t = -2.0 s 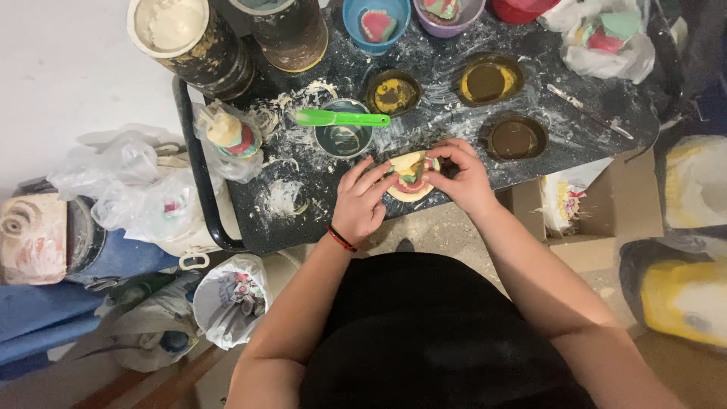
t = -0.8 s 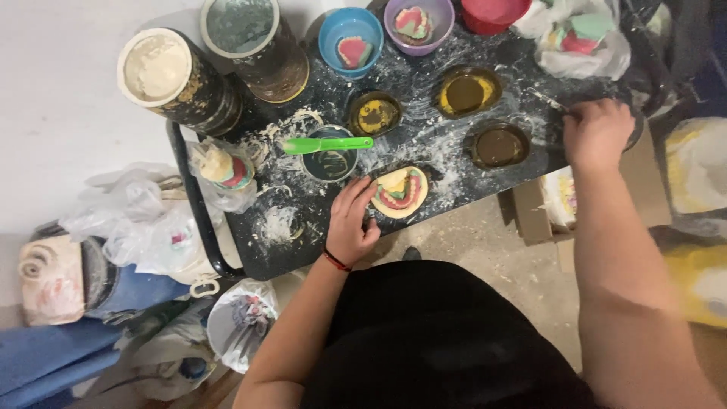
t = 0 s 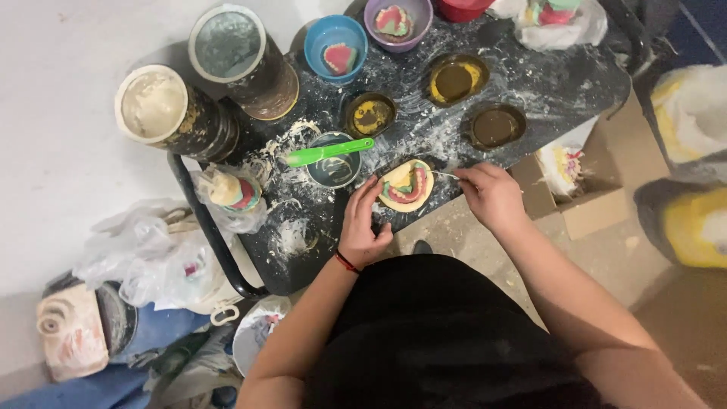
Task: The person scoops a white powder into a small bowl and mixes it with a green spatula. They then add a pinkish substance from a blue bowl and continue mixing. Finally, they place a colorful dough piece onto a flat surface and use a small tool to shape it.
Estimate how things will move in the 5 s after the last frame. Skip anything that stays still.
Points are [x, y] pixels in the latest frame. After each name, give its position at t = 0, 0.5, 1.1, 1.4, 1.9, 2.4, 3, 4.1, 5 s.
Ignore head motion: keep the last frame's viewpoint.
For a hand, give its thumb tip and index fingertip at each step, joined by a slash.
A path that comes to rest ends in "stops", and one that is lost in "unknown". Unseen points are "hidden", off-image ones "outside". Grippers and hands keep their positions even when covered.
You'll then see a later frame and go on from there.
small metal sculpting tool: [459, 177] [447, 196] [436, 211] [354, 175] [409, 171] [369, 173] [453, 191] [412, 226] [427, 207]
green plastic spatula: [329, 151] [329, 151] [329, 151] [352, 145] [354, 142] [350, 143] [325, 156] [325, 156] [326, 145]
left hand: [386, 224]/[380, 183] [364, 244]/[362, 205] [332, 214]/[316, 173] [356, 189]/[342, 117] [362, 181]/[339, 116] [363, 176]/[337, 114] [393, 219]/[402, 172] [383, 239]/[375, 180] [353, 178]/[340, 117]
right hand: [461, 181]/[455, 173] [452, 201]/[452, 194] [447, 214]/[444, 205] [374, 178]/[365, 170] [419, 177]/[420, 164] [394, 181]/[391, 176] [456, 195]/[456, 182] [418, 231]/[417, 223] [382, 182]/[383, 179]

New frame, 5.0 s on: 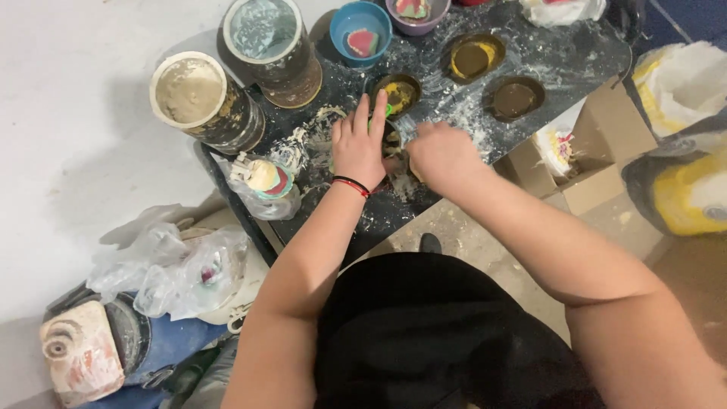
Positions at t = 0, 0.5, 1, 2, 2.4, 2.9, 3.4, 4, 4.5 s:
small metal sculpting tool: [466, 176] [476, 164] [482, 141] [435, 132] [481, 158] [465, 184] [442, 192] [401, 150] [480, 171]
green plastic spatula: [387, 111] [390, 128] [390, 128] [390, 128] [390, 128] [390, 128] [390, 128] [385, 120] [383, 131]
left hand: [388, 158]/[380, 94] [426, 214]/[414, 151] [441, 218]/[421, 160] [400, 168]/[370, 102] [421, 217]/[419, 175] [413, 225]/[412, 187] [403, 221]/[396, 182] [391, 163]/[367, 96] [426, 208]/[429, 170]
right hand: [419, 157]/[420, 155] [480, 175]/[474, 178] [481, 148]/[477, 145] [442, 139]/[439, 132] [485, 165]/[482, 155] [465, 193]/[465, 183] [450, 194]/[444, 188] [421, 162]/[418, 156] [480, 181]/[481, 171]

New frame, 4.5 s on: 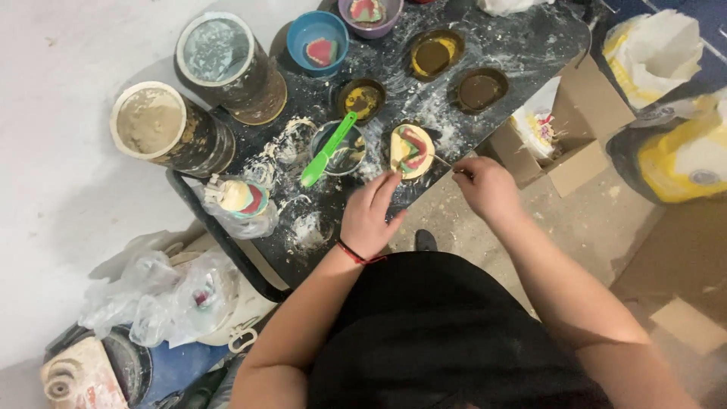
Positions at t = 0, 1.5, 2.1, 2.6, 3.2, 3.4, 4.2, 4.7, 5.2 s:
small metal sculpting tool: [453, 167] hidden [414, 100] [444, 122] [452, 136] [440, 139] [426, 144] [426, 145] [443, 128]
left hand: [403, 210]/[399, 173] [362, 168]/[332, 107] [422, 190]/[387, 173] [387, 191]/[372, 182] [398, 194]/[397, 176] [401, 193]/[404, 168] [395, 200]/[405, 171] [395, 199]/[407, 170] [392, 198]/[389, 171]
right hand: [454, 177]/[454, 167] [403, 153]/[407, 151] [417, 104]/[415, 122] [441, 126]/[437, 137] [441, 148]/[440, 143] [433, 150]/[427, 136] [419, 162]/[415, 138] [419, 165]/[415, 139] [432, 141]/[431, 126]

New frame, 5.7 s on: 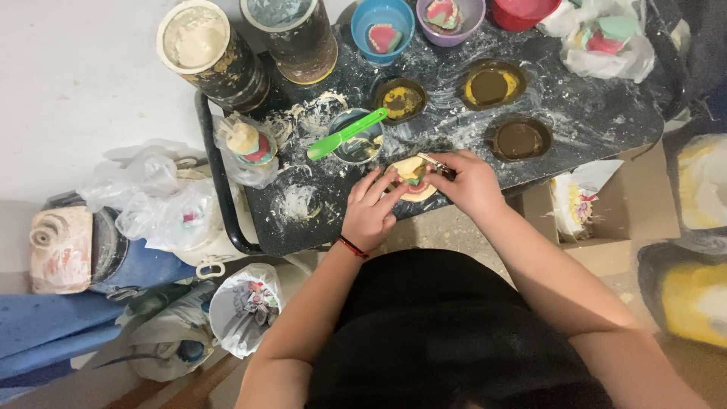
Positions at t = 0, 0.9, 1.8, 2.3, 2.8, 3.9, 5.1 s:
small metal sculpting tool: [435, 164] [435, 162] [450, 157] [434, 163] [433, 164] [456, 153] [464, 175]
right hand: [426, 176]/[431, 155] [426, 178]/[432, 156] [440, 168]/[442, 150] [423, 177]/[427, 155] [426, 178]/[429, 157] [442, 168]/[446, 150] [466, 182]/[466, 174]

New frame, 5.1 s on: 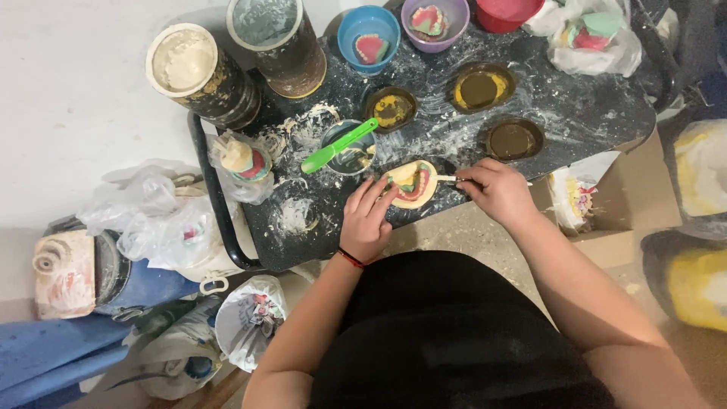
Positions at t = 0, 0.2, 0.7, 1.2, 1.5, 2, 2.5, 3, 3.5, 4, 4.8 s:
pink and green dental model on cream plaster base: [411, 184] [411, 183] [411, 185] [408, 184] [407, 185] [396, 184] [358, 196] [358, 196] [403, 187] [414, 184] [415, 182]
small metal sculpting tool: [458, 178] [457, 177] [461, 173] [457, 188] [457, 192] [440, 214] [375, 164] [445, 163] [446, 197] [441, 215] [392, 212]
left hand: [384, 215]/[397, 187] [388, 218]/[398, 188] [390, 227]/[397, 187] [385, 218]/[397, 188] [383, 220]/[397, 188] [364, 228]/[384, 198] [363, 183]/[347, 106] [371, 179]/[355, 109] [392, 208]/[403, 158] [411, 210]/[409, 162] [354, 215]/[339, 161]
right hand: [461, 184]/[460, 177] [460, 183]/[460, 175] [459, 183]/[461, 171] [460, 196]/[460, 186] [456, 198]/[455, 189] [440, 224]/[442, 215] [380, 173]/[379, 165] [443, 175]/[448, 162] [449, 208]/[449, 194] [443, 226]/[443, 215] [392, 220]/[394, 212]

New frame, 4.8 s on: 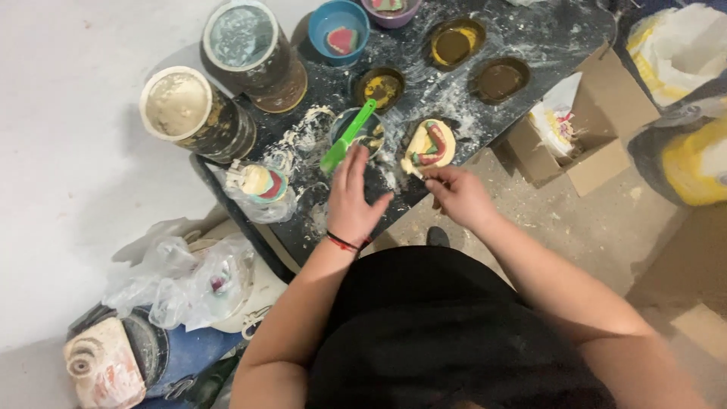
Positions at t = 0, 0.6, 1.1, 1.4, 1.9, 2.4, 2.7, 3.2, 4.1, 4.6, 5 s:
small metal sculpting tool: [425, 177] [403, 145] [444, 175] [447, 176] [459, 171] [470, 159] [473, 153] [471, 131] [387, 119] [428, 109] [463, 122]
green plastic spatula: [348, 135] [367, 111] [350, 137] [350, 137] [350, 137] [350, 137] [350, 137] [350, 137] [369, 110] stops
left hand: [390, 193]/[364, 145] [377, 158]/[355, 97] [411, 217]/[413, 198] [408, 211]/[408, 195] [408, 210]/[408, 194] [407, 211]/[407, 196] [407, 211]/[406, 195] [406, 208]/[404, 192] [387, 147]/[351, 93] stops
right hand: [429, 184]/[426, 178] [422, 154]/[414, 152] [451, 181]/[445, 175] [453, 179]/[449, 172] [463, 174]/[461, 169] [475, 161]/[473, 156] [480, 153]/[479, 149] [475, 135]/[475, 129] [410, 124]/[410, 124] [439, 114]/[437, 108] [469, 123]/[464, 117]

